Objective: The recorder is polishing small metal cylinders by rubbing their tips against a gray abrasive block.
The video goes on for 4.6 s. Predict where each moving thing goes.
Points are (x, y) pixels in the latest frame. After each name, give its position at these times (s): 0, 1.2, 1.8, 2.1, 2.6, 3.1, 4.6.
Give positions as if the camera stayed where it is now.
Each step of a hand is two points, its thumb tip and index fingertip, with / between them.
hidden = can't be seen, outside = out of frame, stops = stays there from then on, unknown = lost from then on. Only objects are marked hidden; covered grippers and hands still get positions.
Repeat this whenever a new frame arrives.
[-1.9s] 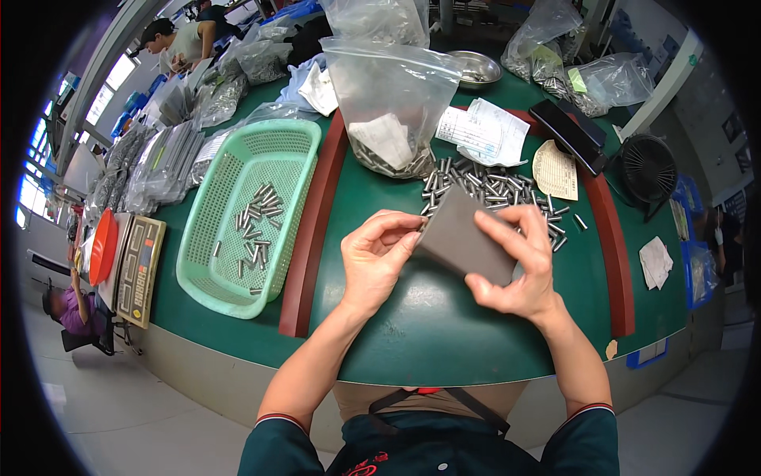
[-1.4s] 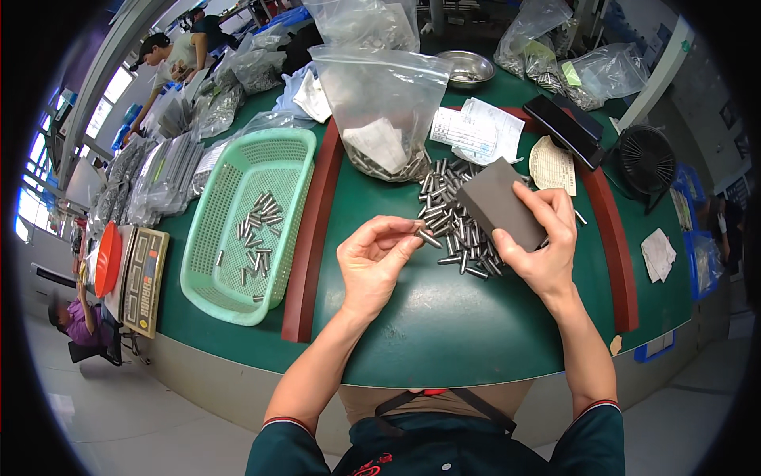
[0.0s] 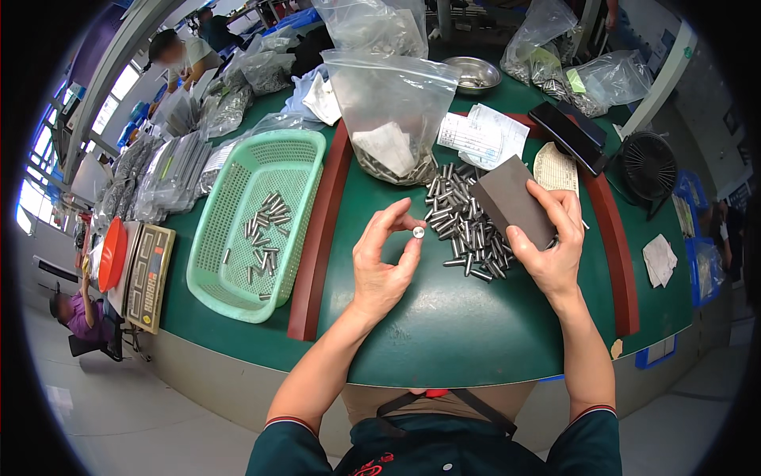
gray abrasive block: (515, 205) hidden (516, 205) (506, 211) (461, 254) (485, 224) (448, 273)
small metal cylinder: (419, 232) (418, 231) (423, 231) (424, 230) (432, 238) (439, 245) hidden
left hand: (413, 241)/(406, 202) (419, 238)/(417, 222) (421, 240)/(416, 223) (422, 242)/(416, 221) (426, 253)/(427, 235) (434, 255)/(436, 244) (430, 256)/(437, 247)

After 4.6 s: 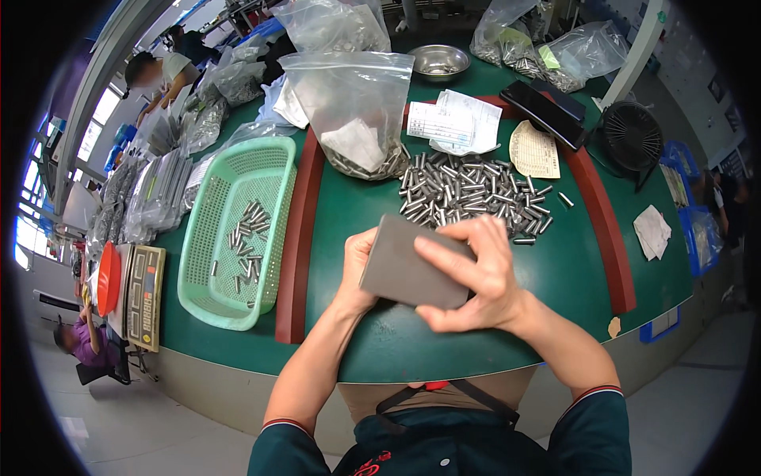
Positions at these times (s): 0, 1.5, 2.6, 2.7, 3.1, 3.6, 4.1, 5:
gray abrasive block: (419, 264) (447, 210) (450, 205) (404, 275) (435, 214) (412, 255) (411, 267) (464, 191)
small metal cylinder: hidden (404, 240) (405, 245) (408, 247) (415, 253) hidden hidden (422, 254)
left hand: (405, 248)/(410, 238) (402, 250)/(392, 240) (405, 256)/(400, 237) (405, 241)/(412, 232) (401, 256)/(406, 240) (400, 233)/(413, 233) (400, 240)/(411, 231) (414, 253)/(424, 251)
right hand: (427, 302)/(418, 242) (448, 251)/(457, 193) (450, 244)/(466, 184) (409, 318)/(405, 251) (436, 254)/(444, 193) (421, 294)/(416, 233) (418, 309)/(415, 248) (459, 229)/(476, 172)

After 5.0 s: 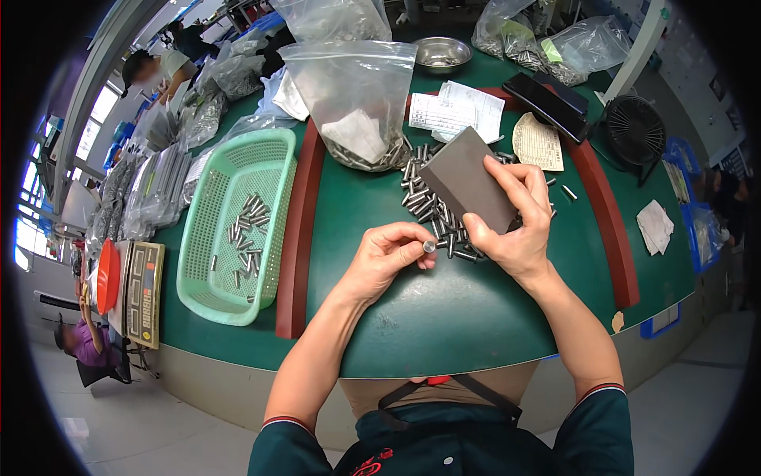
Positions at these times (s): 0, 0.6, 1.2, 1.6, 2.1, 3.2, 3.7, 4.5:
gray abrasive block: (471, 182) (416, 249) (461, 190) (445, 212) (463, 184) (444, 199) (466, 188) (469, 182)
small metal cylinder: (428, 246) (424, 238) (420, 229) (424, 237) (428, 245) (430, 250) (427, 240) (417, 243)
left hand: (420, 245)/(429, 243) (405, 235)/(415, 227) (414, 241)/(419, 228) (412, 239)/(423, 240) (417, 247)/(431, 249) (417, 250)/(428, 248) (416, 242)/(429, 234) (412, 243)/(419, 240)
right hand: (465, 221)/(484, 163) (420, 292)/(420, 226) (457, 226)/(475, 171) (448, 250)/(455, 191) (451, 238)/(463, 176) (453, 244)/(460, 185) (462, 227)/(479, 168) (464, 223)/(478, 167)

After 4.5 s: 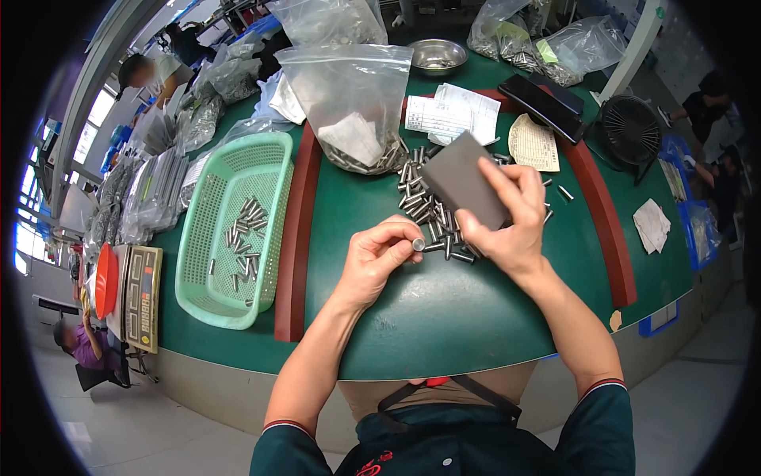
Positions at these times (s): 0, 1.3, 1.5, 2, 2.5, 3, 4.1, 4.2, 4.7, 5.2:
gray abrasive block: (468, 184) (420, 256) (479, 177) (435, 230) (458, 189) (476, 182) (471, 188) (455, 202) (475, 183) (474, 186)
small metal cylinder: (417, 245) (427, 248) (429, 248) (425, 247) (421, 246) (418, 237) (412, 237) (412, 237) (407, 237) (404, 230)
left hand: (412, 245)/(419, 242) (409, 240)/(421, 238) (422, 248)/(431, 254) (412, 248)/(421, 239) (410, 251)/(418, 245) (416, 241)/(419, 237) (413, 246)/(409, 234) (411, 243)/(410, 233) (412, 249)/(403, 238) (409, 244)/(399, 232)
right hand: (464, 225)/(477, 169) (435, 279)/(434, 213) (475, 209)/(488, 157) (439, 273)/(443, 209) (445, 243)/(459, 180) (472, 214)/(488, 162) (465, 214)/(482, 168) (452, 244)/(463, 188) (469, 217)/(488, 166) (467, 219)/(486, 168)

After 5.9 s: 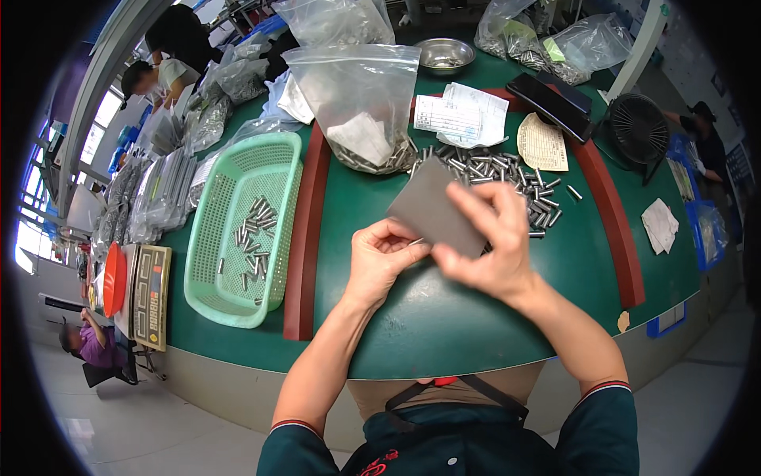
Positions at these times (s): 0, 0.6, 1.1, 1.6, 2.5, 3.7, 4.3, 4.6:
gray abrasive block: (440, 211) (503, 171) (504, 172) (502, 172) (507, 170) (502, 171) (487, 183) (431, 251)
small metal cylinder: (417, 243) (417, 231) (399, 218) (395, 221) hidden hidden hidden hidden
small metal cylinder: hidden hidden hidden hidden hidden (422, 226) (424, 211) hidden
left hand: (417, 246)/(413, 235) (415, 241)/(406, 230) (392, 226)/(400, 220) (381, 211)/(401, 214) (301, 201)/(310, 184) (420, 234)/(403, 196) (418, 233)/(416, 215) (421, 240)/(424, 225)
right hand: (447, 248)/(456, 189) (493, 190)/(513, 152) (496, 190)/(515, 151) (496, 191)/(513, 151) (501, 188)/(517, 149) (497, 190)/(515, 150) (483, 209)/(498, 162) (445, 281)/(437, 219)

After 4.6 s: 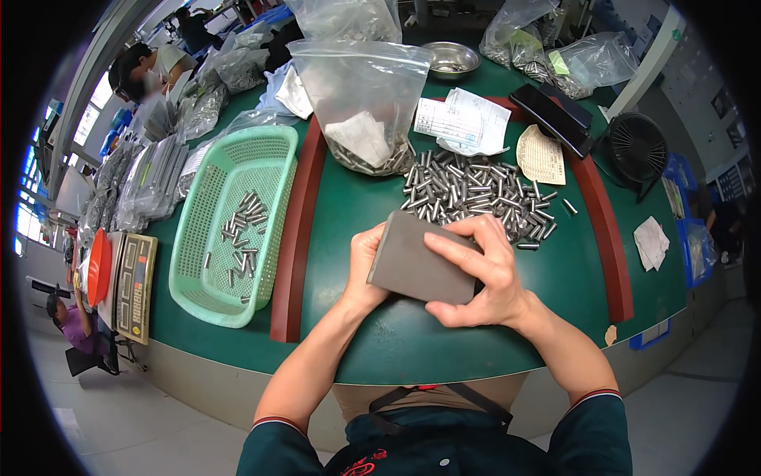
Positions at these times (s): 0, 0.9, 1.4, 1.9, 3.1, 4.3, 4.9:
gray abrasive block: (424, 259) (429, 249) (424, 271) (465, 208) (472, 199) (474, 197) (423, 255)
right hand: (436, 290)/(433, 228) (439, 278)/(443, 215) (439, 291)/(436, 228) (453, 255)/(470, 196) (462, 237)/(483, 181) (466, 230)/(488, 177) (430, 284)/(437, 222)

